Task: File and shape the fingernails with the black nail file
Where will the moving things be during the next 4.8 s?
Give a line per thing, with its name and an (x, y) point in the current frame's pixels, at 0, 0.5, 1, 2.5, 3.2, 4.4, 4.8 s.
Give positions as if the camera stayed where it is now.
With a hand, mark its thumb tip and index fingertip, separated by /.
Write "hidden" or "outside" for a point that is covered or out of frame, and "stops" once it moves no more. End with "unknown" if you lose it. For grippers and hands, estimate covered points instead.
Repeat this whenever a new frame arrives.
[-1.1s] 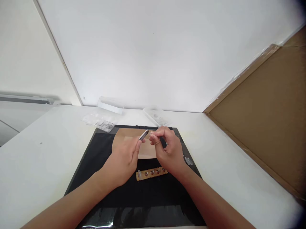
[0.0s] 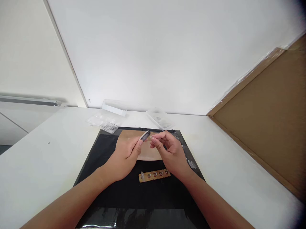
black nail file: (142, 139) (135, 133) (138, 143) (141, 141) stops
clear false nail tip: (152, 136) (151, 137) (150, 139) (151, 146) (153, 151) (158, 172) (158, 173)
left hand: (143, 140)/(141, 151) (130, 138)/(138, 129) (140, 145)/(139, 146) (149, 148)/(152, 146) (152, 151)/(153, 150) (141, 147)/(145, 148) (140, 148)/(145, 148)
right hand: (152, 139)/(153, 140) (152, 138)/(153, 140) (152, 140)/(152, 141) (152, 148)/(158, 151) (149, 154)/(157, 152) (157, 188)/(160, 169) (157, 187)/(159, 171)

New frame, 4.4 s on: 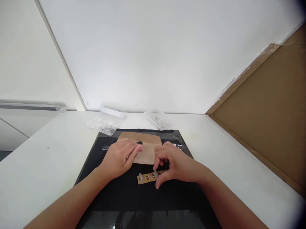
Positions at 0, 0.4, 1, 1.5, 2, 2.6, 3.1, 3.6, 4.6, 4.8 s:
black nail file: (137, 143) (137, 143) (137, 143) (137, 143) (137, 143) (137, 143) (137, 143) (132, 148) (130, 149) (130, 150)
left hand: (139, 149)/(143, 149) (137, 150)/(142, 150) (138, 150)/(142, 151) (138, 150)/(141, 152) (138, 150)/(140, 153) (136, 147)/(140, 149) (129, 142)/(137, 133) (132, 144)/(132, 143) (133, 149)/(134, 145) (134, 149)/(133, 148)
right hand: (155, 190)/(158, 171) (155, 189)/(157, 172) (154, 187)/(156, 172) (154, 184)/(156, 173) (156, 187)/(154, 172) (164, 146)/(163, 148) (183, 137)/(175, 132) (177, 137)/(174, 137) (176, 135)/(176, 134) (171, 133)/(169, 131)

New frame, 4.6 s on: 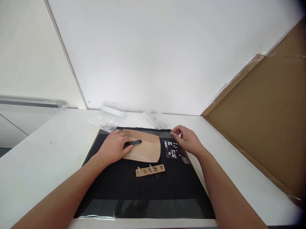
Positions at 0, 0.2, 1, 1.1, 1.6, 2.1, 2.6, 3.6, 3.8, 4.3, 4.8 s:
black nail file: (130, 143) (130, 144) (142, 140) (142, 140) (142, 141) (143, 142) (142, 139) (143, 138) (142, 138) (143, 138) (138, 133)
clear false nail tip: (171, 133) (166, 131) (155, 136) (155, 136) (154, 136) (153, 136) (151, 133) (147, 138) (145, 139) (148, 134) (148, 138)
left hand: (132, 145)/(133, 142) (133, 145)/(133, 144) (143, 143)/(146, 143) (142, 143)/(146, 142) (143, 143)/(146, 143) (143, 144)/(148, 147) (143, 142)/(147, 145) (142, 142)/(147, 143) (142, 142)/(146, 143) (142, 143)/(145, 141) (135, 138)/(138, 134)
right hand: (172, 133)/(172, 133) (168, 131)/(166, 129) (154, 138)/(156, 139) (154, 138)/(156, 140) (155, 138)/(155, 140) (154, 136)/(155, 141) (152, 134)/(154, 140) (150, 134)/(151, 140) (149, 134)/(151, 141) (150, 132)/(152, 139) (148, 138)/(153, 141)

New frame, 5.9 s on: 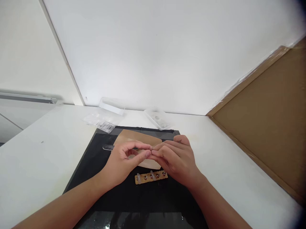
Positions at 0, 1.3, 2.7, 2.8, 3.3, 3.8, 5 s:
clear false nail tip: (151, 150) (160, 165) (159, 174) stops
left hand: (149, 151)/(151, 148) (147, 166)/(146, 159) (136, 145)/(143, 127) (136, 146)/(143, 127) (137, 147)/(143, 129) (138, 149)/(143, 131) (138, 150)/(143, 134)
right hand: (151, 153)/(159, 158) (158, 173)/(164, 162) (157, 189)/(164, 174) (157, 189)/(164, 175) (157, 188)/(164, 175) (158, 191)/(164, 175) (161, 174)/(163, 177)

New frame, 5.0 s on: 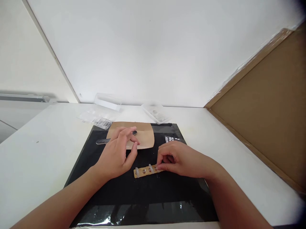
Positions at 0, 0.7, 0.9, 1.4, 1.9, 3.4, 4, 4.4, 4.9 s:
black nail file: (132, 134) (132, 134) (132, 134) (132, 134) (132, 134) (132, 134) (129, 136) (127, 136) (128, 139)
clear false nail tip: hidden hidden hidden hidden hidden (191, 159) (157, 140) stops
left hand: (135, 145)/(139, 129) (133, 142)/(139, 135) (130, 137)/(138, 126) (122, 138)/(128, 116) (126, 136)/(128, 121) (125, 137)/(129, 125) (125, 137)/(131, 131) (126, 138)/(127, 136) (127, 140)/(127, 140)
right hand: (159, 167)/(161, 169) (174, 131)/(169, 133) (185, 129)/(175, 114) (175, 124)/(172, 120) (179, 152)/(177, 145) (193, 158)/(191, 157) (160, 136)/(155, 138) (165, 134)/(165, 137) (162, 137)/(164, 135)

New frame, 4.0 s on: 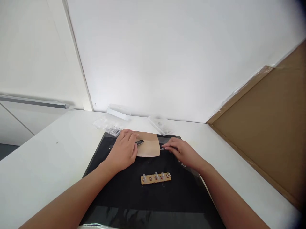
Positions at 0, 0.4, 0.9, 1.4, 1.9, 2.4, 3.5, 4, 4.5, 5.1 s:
black nail file: (137, 144) (134, 144) (135, 146) (143, 141) (144, 143) (145, 144) (146, 143) stops
clear false nail tip: (163, 149) (165, 149) (165, 149) (159, 141) (151, 141) (152, 138) (155, 134) (156, 134) (155, 136) (152, 141)
left hand: (135, 144)/(140, 138) (135, 144)/(135, 143) (136, 147)/(135, 147) (143, 143)/(146, 139) (146, 144)/(150, 145) (147, 145)/(150, 149) (148, 144)/(150, 150) (147, 146)/(147, 151) (146, 146)/(147, 148) (148, 146)/(149, 147)
right hand: (166, 146)/(161, 147) (170, 144)/(170, 147) (168, 146)/(170, 145) (160, 142)/(160, 145) (153, 140)/(154, 143) (154, 137)/(156, 143) (155, 136)/(156, 143) (156, 135)/(157, 143) (154, 137)/(155, 145) (155, 137)/(157, 145)

